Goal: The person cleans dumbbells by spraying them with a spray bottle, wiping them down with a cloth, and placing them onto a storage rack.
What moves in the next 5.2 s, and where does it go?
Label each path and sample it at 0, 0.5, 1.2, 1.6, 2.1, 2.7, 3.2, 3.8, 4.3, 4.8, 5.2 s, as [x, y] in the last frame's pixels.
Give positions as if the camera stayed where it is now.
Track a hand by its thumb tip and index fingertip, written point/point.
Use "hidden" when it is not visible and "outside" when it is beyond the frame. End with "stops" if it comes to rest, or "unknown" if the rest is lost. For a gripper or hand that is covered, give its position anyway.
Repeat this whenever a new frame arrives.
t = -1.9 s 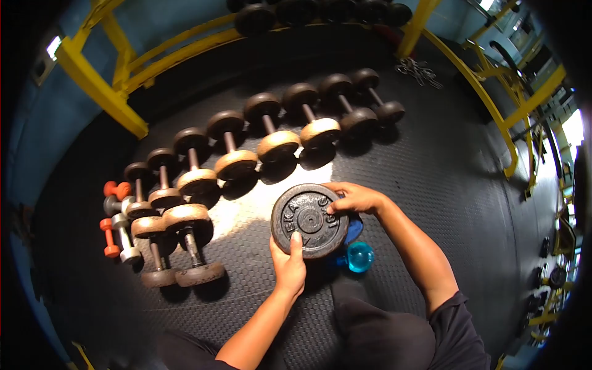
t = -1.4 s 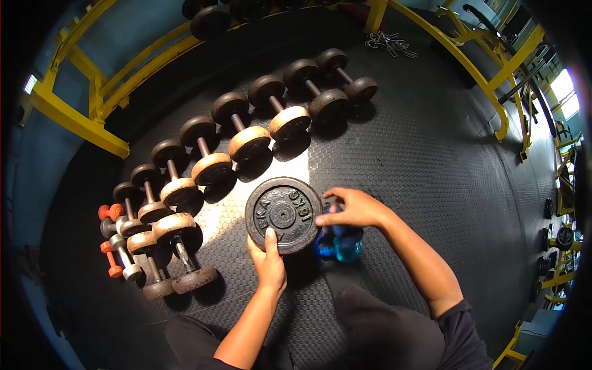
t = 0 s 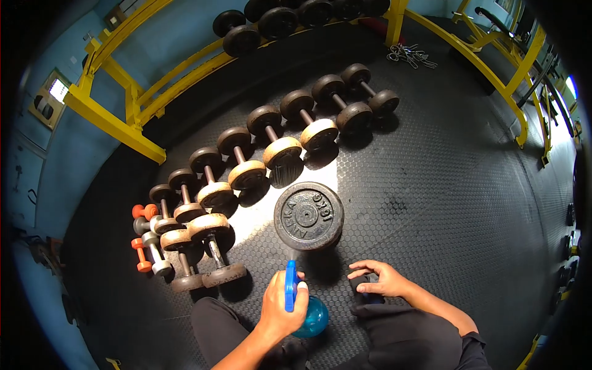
blue spray bottle: [304, 308] [348, 272] [389, 214] [380, 214] stops
blue and gray cloth: [366, 289] [395, 258] [441, 245] [444, 227] [321, 216] [312, 235] [319, 212] [301, 198] [330, 242] [299, 185] [318, 211]
left hand: [302, 286]/[300, 278] [356, 267]/[353, 246] [390, 226]/[382, 189] [346, 266]/[344, 245] [255, 226]/[281, 211] [250, 225]/[279, 205] [245, 226]/[280, 204] [252, 228]/[288, 210] [257, 226]/[286, 207] [237, 234]/[262, 217] [225, 235]/[243, 228]
right hand: [357, 294]/[351, 269] [403, 255]/[403, 229] [454, 236]/[448, 234] [483, 236]/[461, 213] [326, 269]/[312, 232] [305, 219]/[302, 184] [317, 265]/[302, 232] [271, 230]/[277, 218] [333, 215]/[332, 222] [265, 228]/[281, 221] [336, 271]/[343, 262]

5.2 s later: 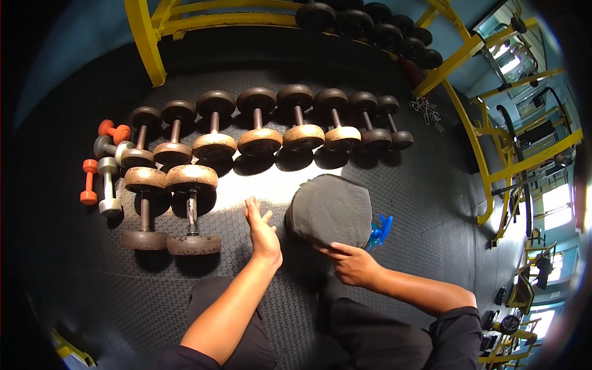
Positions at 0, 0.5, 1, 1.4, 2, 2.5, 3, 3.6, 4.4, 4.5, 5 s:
large black 16 kg dumbbell: [324, 216] [327, 214] [338, 204] [361, 197] [363, 209] [370, 212] [370, 212] [370, 212] [361, 210] [359, 213] [366, 209]
blue spray bottle: [377, 233] [377, 233] [377, 233] [380, 232] [370, 250] [382, 263] [390, 261] [359, 277] stops
blue and gray cloth: [333, 210] [344, 266] [366, 271] [366, 271] [366, 271] [366, 271] [399, 293] [396, 278] [375, 207] [366, 201] [389, 217]
left hand: [245, 201]/[252, 199] [318, 224]/[295, 200] [337, 205]/[329, 179] [391, 183]/[379, 158] [404, 218]/[408, 202] [379, 267]/[386, 252] [403, 271]/[406, 255] [398, 289]/[408, 281] [358, 202]/[351, 187] [357, 203]/[349, 188] [356, 197]/[348, 183]
right hand: [338, 273]/[343, 266] [357, 277]/[349, 272] [386, 247]/[395, 240] [383, 240]/[398, 226] [390, 243]/[394, 241] [394, 270]/[411, 252] [421, 291]/[415, 284] [423, 279]/[415, 265] [385, 185]/[383, 189] [372, 184]/[372, 190] [385, 225]/[405, 214]

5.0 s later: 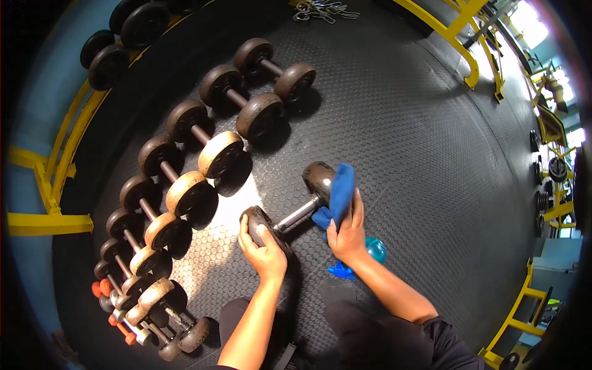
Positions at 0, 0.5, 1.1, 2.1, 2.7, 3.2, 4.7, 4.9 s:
large black 16 kg dumbbell: [298, 215] [296, 214] [299, 214] [307, 217] [294, 202] [289, 206] [291, 210] [291, 212]
blue and gray cloth: [339, 197] [339, 229] [268, 220] [272, 230] [284, 227] [295, 237] [324, 209] [282, 238]
left hand: [263, 228]/[246, 218] [231, 238]/[250, 219] [244, 249]/[253, 232] [261, 242]/[248, 234] [234, 211]/[241, 209] [244, 210]/[235, 202] [256, 220]/[252, 214] [257, 221]/[253, 216]
right hand: [332, 222]/[348, 195] [326, 266]/[321, 244] [233, 215]/[244, 220] [252, 235]/[264, 242] [281, 259]/[281, 249] [296, 247]/[288, 232] [315, 236]/[316, 230] [282, 227]/[284, 203]

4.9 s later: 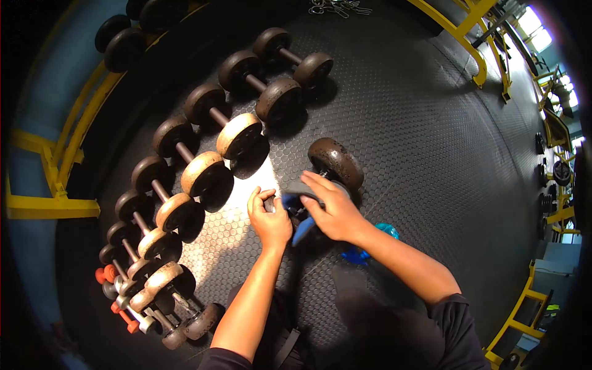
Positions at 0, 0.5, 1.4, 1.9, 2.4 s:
large black 16 kg dumbbell: [310, 192] [314, 191] [312, 189] [307, 192] [306, 210]
blue and gray cloth: [302, 216] [289, 194] [319, 225] [311, 219] [311, 219]
left hand: [276, 200]/[271, 195] [271, 202]/[273, 195] [270, 202]/[260, 190] [271, 204]/[262, 186] [98, 141]/[99, 124]
right hand: [304, 202]/[306, 180] [298, 205]/[300, 200] [319, 238]/[324, 229] [311, 173]/[309, 187] [303, 191]/[308, 200]

